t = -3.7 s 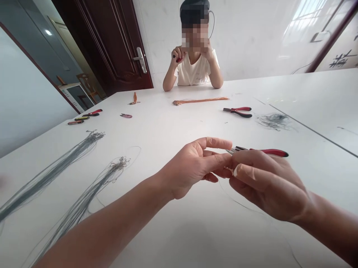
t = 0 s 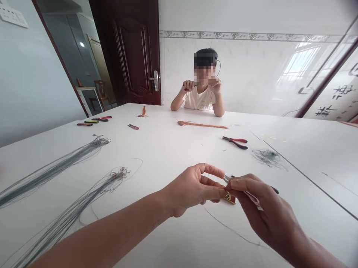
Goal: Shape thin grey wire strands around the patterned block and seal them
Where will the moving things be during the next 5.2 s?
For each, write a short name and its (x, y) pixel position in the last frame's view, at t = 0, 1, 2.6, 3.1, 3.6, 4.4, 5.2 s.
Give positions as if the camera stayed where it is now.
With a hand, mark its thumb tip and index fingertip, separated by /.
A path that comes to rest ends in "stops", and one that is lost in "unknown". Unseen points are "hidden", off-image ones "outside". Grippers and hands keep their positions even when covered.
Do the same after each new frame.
single thin grey wire strand: (223, 224) (227, 227) (230, 227) (214, 233) (215, 251) (211, 225) (205, 220)
left hand: (235, 194)/(223, 176) (234, 191)/(224, 176) (228, 192)/(232, 174) (224, 175)/(219, 160) (236, 188)/(227, 164) (221, 172)/(214, 154) (223, 179)/(215, 163)
right hand: (239, 192)/(230, 187) (232, 188)/(236, 179) (229, 190)/(231, 173) (225, 187)/(225, 167) (297, 239)/(285, 206) (234, 176)/(237, 167) (235, 186)/(232, 170)

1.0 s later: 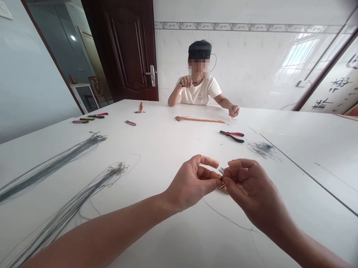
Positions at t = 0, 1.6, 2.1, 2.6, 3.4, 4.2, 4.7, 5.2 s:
single thin grey wire strand: (220, 214) (223, 214) (208, 221) (208, 235) (205, 213) (199, 209) stops
left hand: (228, 181)/(218, 168) (221, 182)/(226, 166) (218, 166)/(213, 152) (228, 177)/(221, 156) (215, 163)/(208, 147) (217, 170)/(210, 155) (218, 171)/(212, 156) (222, 174)/(213, 161)
right hand: (226, 178)/(230, 170) (223, 181)/(225, 164) (219, 177)/(220, 159) (283, 221)/(275, 193) (228, 167)/(231, 158) (228, 176)/(225, 160) (229, 178)/(220, 164) (224, 180)/(219, 166)

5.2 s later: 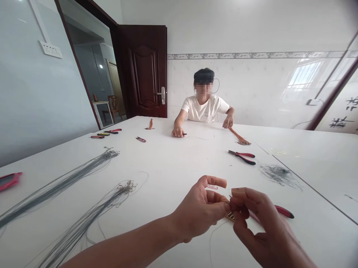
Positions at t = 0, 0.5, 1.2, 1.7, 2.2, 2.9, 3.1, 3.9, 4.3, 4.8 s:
gold and dark red patterned lighter: (230, 216) (230, 216) (230, 216) (227, 211) (226, 202) (244, 199) (250, 205) (244, 214) (245, 218) (244, 220)
single thin grey wire strand: (210, 242) (210, 240) (211, 245) (214, 237) (213, 235) (220, 246) (221, 250) (221, 257) (222, 264) (222, 266)
left hand: (237, 205)/(225, 187) (231, 205)/(225, 189) (230, 201)/(222, 183) (221, 192)/(214, 175) (223, 196)/(216, 178) (225, 188)/(220, 175) (229, 191)/(222, 177) (234, 201)/(229, 186) (233, 204)/(229, 186) (233, 205)/(232, 189)
right hand: (239, 212)/(233, 194) (232, 208)/(228, 192) (230, 200)/(230, 189) (225, 212)/(218, 203) (226, 202)/(221, 188) (242, 188)/(232, 178) (250, 185)/(233, 201) (242, 195)/(236, 223) (242, 199)/(239, 227) (242, 201)/(241, 232)

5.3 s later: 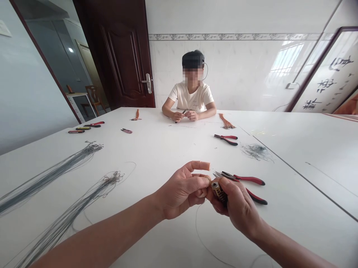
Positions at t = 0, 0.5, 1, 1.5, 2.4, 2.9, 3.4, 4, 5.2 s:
gold and dark red patterned lighter: (219, 192) (219, 192) (221, 190) (229, 177) (229, 173) (225, 180) (222, 180) (213, 183) hidden
single thin grey wire strand: (197, 231) (197, 230) (197, 228) (193, 221) (192, 220) (192, 223) (191, 222) (191, 226) (192, 234)
left hand: (211, 181)/(209, 168) (210, 181)/(208, 167) (210, 179)/(206, 165) (210, 181)/(205, 167) (208, 182)/(203, 165) (207, 180)/(203, 164) (207, 181)/(203, 164) (208, 184)/(205, 165) (209, 187)/(207, 167)
right hand: (217, 178)/(217, 205) (217, 177)/(214, 203) (221, 173)/(211, 196) (210, 176)/(214, 173) (212, 171)/(215, 168) (208, 178)/(213, 173) (208, 179)/(212, 170) (207, 185)/(206, 184) (205, 197)/(205, 198)

